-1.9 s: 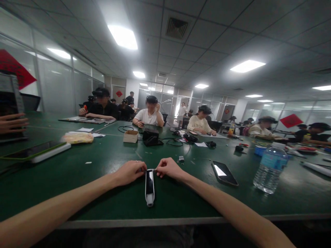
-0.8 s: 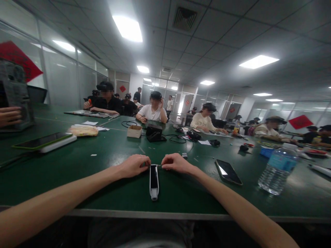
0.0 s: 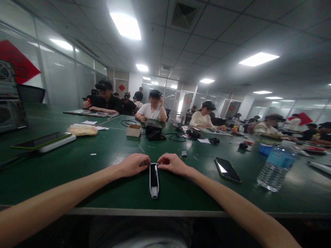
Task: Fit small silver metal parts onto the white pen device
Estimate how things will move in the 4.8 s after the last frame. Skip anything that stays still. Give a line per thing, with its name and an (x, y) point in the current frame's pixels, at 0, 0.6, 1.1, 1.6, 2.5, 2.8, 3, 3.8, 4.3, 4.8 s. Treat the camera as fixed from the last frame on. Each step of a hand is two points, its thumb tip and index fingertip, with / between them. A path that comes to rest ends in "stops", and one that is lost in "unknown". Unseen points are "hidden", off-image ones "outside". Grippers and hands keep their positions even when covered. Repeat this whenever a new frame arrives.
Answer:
right hand: (158, 168)/(157, 165) (158, 168)/(158, 166) (159, 168)/(159, 165) (159, 168)/(159, 165) (159, 168)/(158, 165) (159, 168)/(158, 165) (159, 168)/(158, 163) (160, 160)/(160, 160) (162, 163)/(161, 163) (161, 164)/(160, 163)

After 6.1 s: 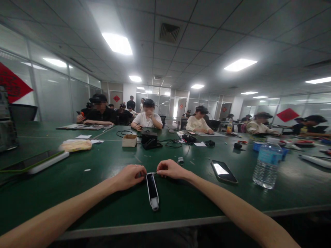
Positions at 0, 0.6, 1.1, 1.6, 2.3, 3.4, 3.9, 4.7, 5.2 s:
white pen device with black screen: (152, 190) (152, 190) (153, 190) (153, 190) (153, 191) (153, 190) (153, 191) (153, 190) (145, 193)

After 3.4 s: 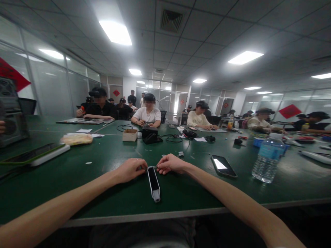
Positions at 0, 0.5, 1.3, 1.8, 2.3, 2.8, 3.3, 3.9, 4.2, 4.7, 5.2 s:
white pen device with black screen: (154, 183) (153, 183) (153, 183) (145, 186) (154, 183) (155, 181) (152, 181) (144, 185) (144, 187) (138, 188) (133, 187)
right hand: (157, 168)/(157, 167) (157, 167)/(157, 166) (157, 169)/(158, 166) (157, 171)/(157, 169) (158, 164)/(159, 162) (156, 162)/(158, 160) (156, 161)/(158, 160) (157, 167)/(157, 165) (157, 169)/(156, 167) (156, 176)/(154, 175) (158, 177)/(151, 180)

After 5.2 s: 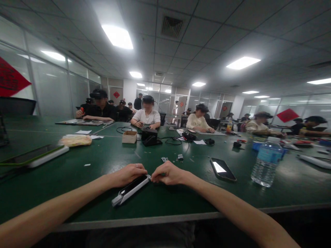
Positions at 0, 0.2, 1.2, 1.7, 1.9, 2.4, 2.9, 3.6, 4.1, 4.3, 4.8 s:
white pen device with black screen: (132, 189) (135, 189) (152, 187) (144, 188) (142, 189) (139, 189) (140, 189) (143, 189) stops
left hand: (144, 174)/(149, 177) (143, 173)/(148, 175) (145, 173)/(147, 175) (144, 172)/(147, 174) (143, 172)/(146, 174) (143, 173)/(147, 174) (143, 172)/(146, 174) (143, 173)/(146, 175) (144, 173)/(147, 174) (144, 173)/(147, 172) (143, 173)/(147, 171)
right hand: (157, 180)/(151, 183) (154, 177)/(152, 177) (157, 171)/(157, 170) (157, 173)/(155, 173) (156, 173)/(154, 173) (155, 175)/(155, 174) (155, 174)/(155, 174) (156, 174)/(155, 174) (156, 176)/(155, 175) stops

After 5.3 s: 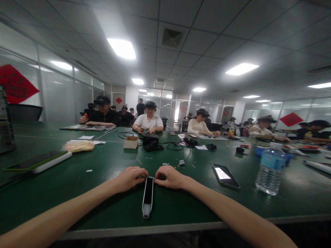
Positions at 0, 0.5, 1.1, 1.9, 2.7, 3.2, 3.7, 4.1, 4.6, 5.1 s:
white pen device with black screen: (148, 196) (151, 195) (151, 195) (151, 195) (152, 195) (152, 195) (152, 194) (152, 195) (153, 195) (154, 186)
left hand: (144, 179)/(147, 177) (145, 180)/(147, 177) (144, 180)/(146, 179) (145, 179)/(145, 181) (145, 181)/(145, 180) (145, 182)/(144, 179) (143, 180)/(143, 180) stops

